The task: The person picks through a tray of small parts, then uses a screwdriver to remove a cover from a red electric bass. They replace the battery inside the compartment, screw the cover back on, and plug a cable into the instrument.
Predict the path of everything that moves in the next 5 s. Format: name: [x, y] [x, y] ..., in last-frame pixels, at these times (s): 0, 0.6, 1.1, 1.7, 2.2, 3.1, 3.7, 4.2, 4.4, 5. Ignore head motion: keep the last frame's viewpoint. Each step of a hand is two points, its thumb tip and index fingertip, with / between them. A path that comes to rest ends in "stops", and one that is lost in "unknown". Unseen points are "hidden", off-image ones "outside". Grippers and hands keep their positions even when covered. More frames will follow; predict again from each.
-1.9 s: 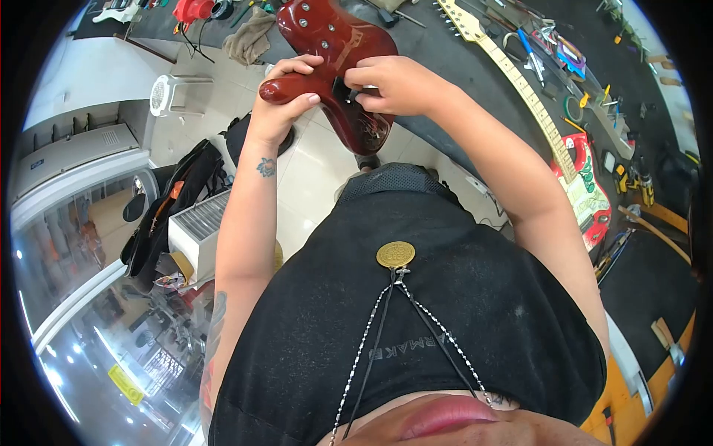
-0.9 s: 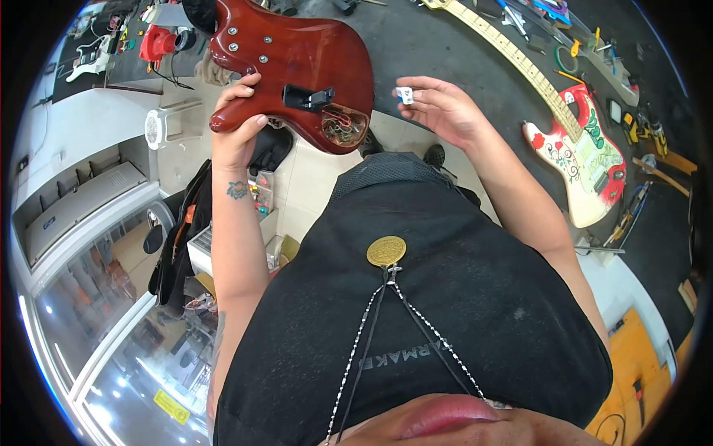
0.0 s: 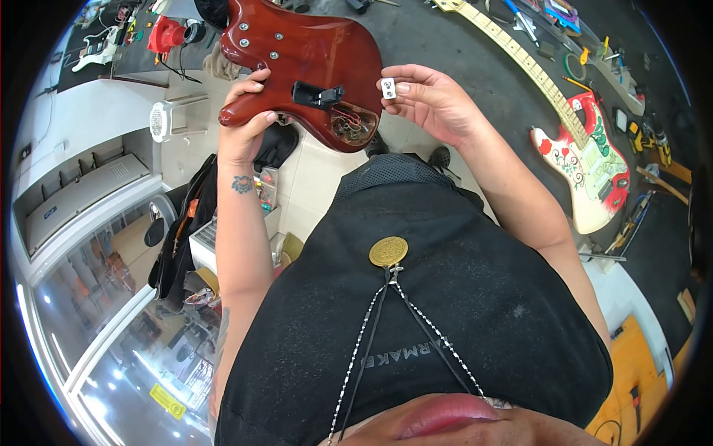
red electric bass body: [308, 69] [304, 75] [296, 76] [274, 82] [275, 83] [276, 79] [277, 76] stops
white and blue 9V battery: [388, 88] [406, 110] [355, 80] [310, 74] [303, 89] [297, 99] [298, 99] [299, 97] [300, 97] hidden
left hand: [274, 118]/[258, 88] [260, 131]/[240, 102] [259, 128]/[241, 102] [267, 128]/[249, 101] [274, 130]/[254, 99] [277, 128]/[258, 97] [277, 125]/[258, 97] [273, 121]/[255, 94] [279, 119]/[261, 93] [279, 117]/[261, 92]
right hand: [402, 84]/[383, 74] [416, 106]/[404, 96] [364, 78]/[359, 66] [318, 66]/[306, 59] [316, 79]/[301, 63] [306, 94]/[294, 93] [324, 116]/[305, 102] [325, 133]/[301, 104] [312, 135]/[301, 96] [321, 139]/[305, 97]

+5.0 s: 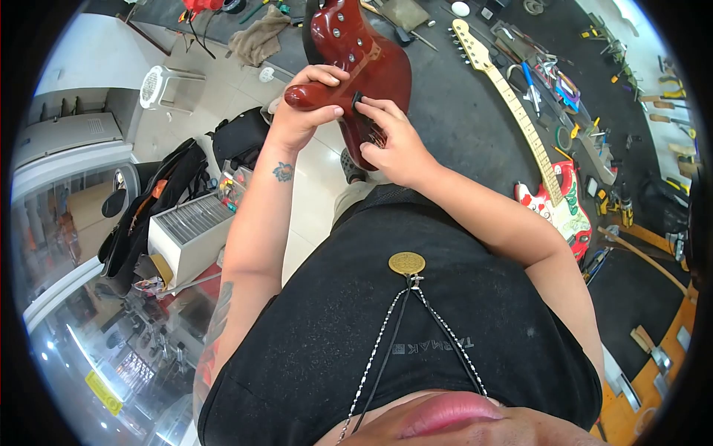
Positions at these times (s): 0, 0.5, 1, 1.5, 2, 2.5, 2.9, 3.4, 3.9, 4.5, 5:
red electric bass body: [359, 72] [340, 71] [337, 138] [290, 335] [277, 425] [265, 415] [271, 416] [284, 424] [286, 433] [277, 435] [280, 433]
drawer of small metal parts: hidden hidden [355, 377] [355, 377] [355, 377] [355, 377] [354, 378] [370, 382] [368, 383] hidden hidden
left hand: [341, 113]/[333, 83] [328, 97]/[319, 72] [358, 130]/[331, 125] [269, 338]/[266, 339] [321, 406]/[321, 405] [326, 358]/[331, 355] [327, 365]/[335, 363] [353, 376]/[359, 372] [347, 378]/[353, 375] [287, 425]/[285, 423] [286, 436]/[291, 434]
right hand: [366, 148]/[361, 104] [423, 119]/[419, 106] [415, 169]/[414, 139] [330, 316]/[314, 306] [277, 423]/[266, 417] [254, 416]/[246, 412] [261, 416]/[254, 414] [275, 426]/[267, 423] [275, 433]/[270, 432] [259, 444]/outside [267, 432]/[270, 431]

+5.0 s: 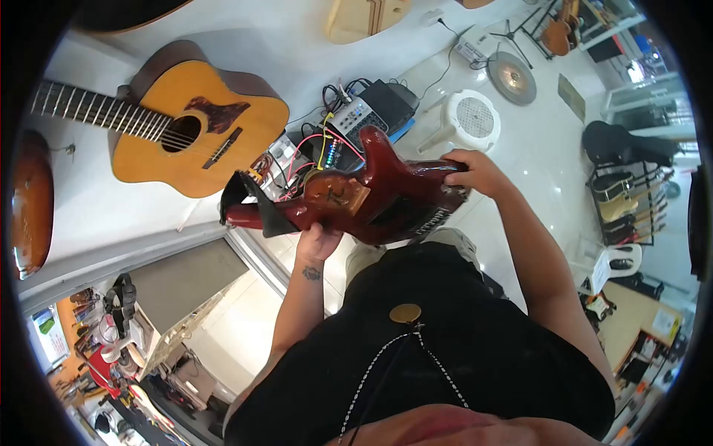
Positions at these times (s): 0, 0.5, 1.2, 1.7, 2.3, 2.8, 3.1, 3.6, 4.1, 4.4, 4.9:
red electric bass body: [373, 201] [382, 215] [343, 272] [327, 253] [329, 262] [350, 285] [357, 295] [349, 303] stops
white plastic stool: [472, 117] [472, 117] [477, 161] [475, 189] hidden hidden hidden hidden hidden hidden hidden
pink instrument cable: [317, 145] [317, 145] [317, 145] [317, 145] [317, 145] [317, 145] [353, 150] [359, 194] [373, 219] [374, 219] [373, 231]
left hand: [322, 234]/[330, 194] [385, 228]/[361, 221] [316, 305]/[304, 294] [294, 279]/[290, 272] [313, 298]/[298, 294] [350, 333]/[331, 337] [358, 345]/[338, 345] [343, 351]/[324, 349] stops
right hand: [447, 185]/[440, 164] [437, 147]/[434, 134] [467, 187]/[476, 166] [477, 163]/[487, 148] [467, 183]/[469, 178] [410, 143]/[410, 141] [325, 136]/[322, 126] [364, 207]/[357, 206] [379, 227]/[373, 226] [379, 228]/[372, 227] [377, 238]/[371, 238]

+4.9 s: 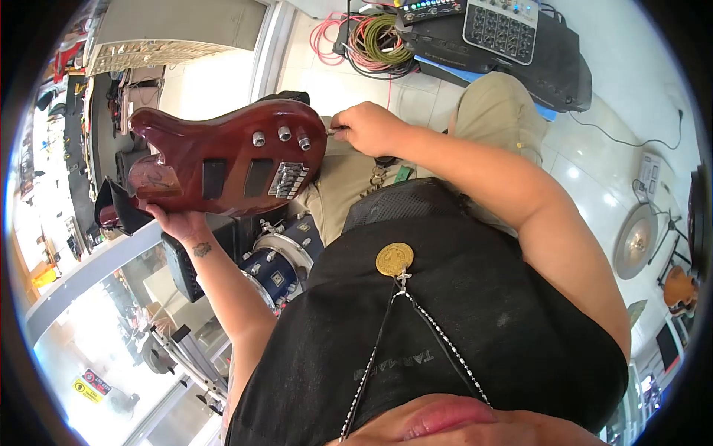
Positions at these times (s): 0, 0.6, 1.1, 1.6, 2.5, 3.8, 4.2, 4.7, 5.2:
red electric bass body: [228, 165] [226, 162] [225, 151] [217, 159] [244, 148] [308, 163] [311, 141] [333, 102] [325, 111]
pink instrument cable: [354, 127] [332, 48] stops
left hand: [146, 209]/[149, 179] [140, 204]/[144, 180] [142, 188]/[145, 171] [141, 174]/[142, 160] [180, 210]/[187, 184] [245, 191]/[251, 195] outside outside outside
right hand: [337, 136]/[335, 129] [402, 38]/[409, 11] [362, 43]/[362, 21] [275, 170]/[236, 152] [327, 68]/[336, 71] [333, 93]/[338, 81] [331, 80]/[334, 71] [347, 56]/[348, 49] [344, 61]/[345, 53]

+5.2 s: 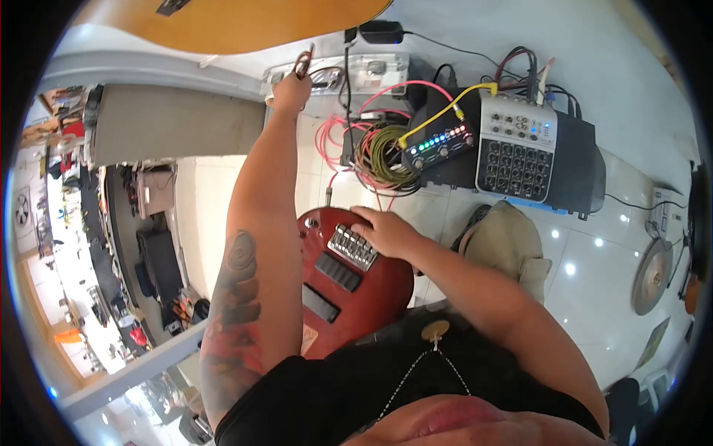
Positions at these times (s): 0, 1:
red electric bass body: [343, 284] [329, 311]
coiled brown cable with yellow tie: [303, 64] [109, 413]
left hand: [308, 83]/[300, 82] [101, 432]/[103, 432]
right hand: [355, 228]/[355, 210] [342, 250]/[340, 228]

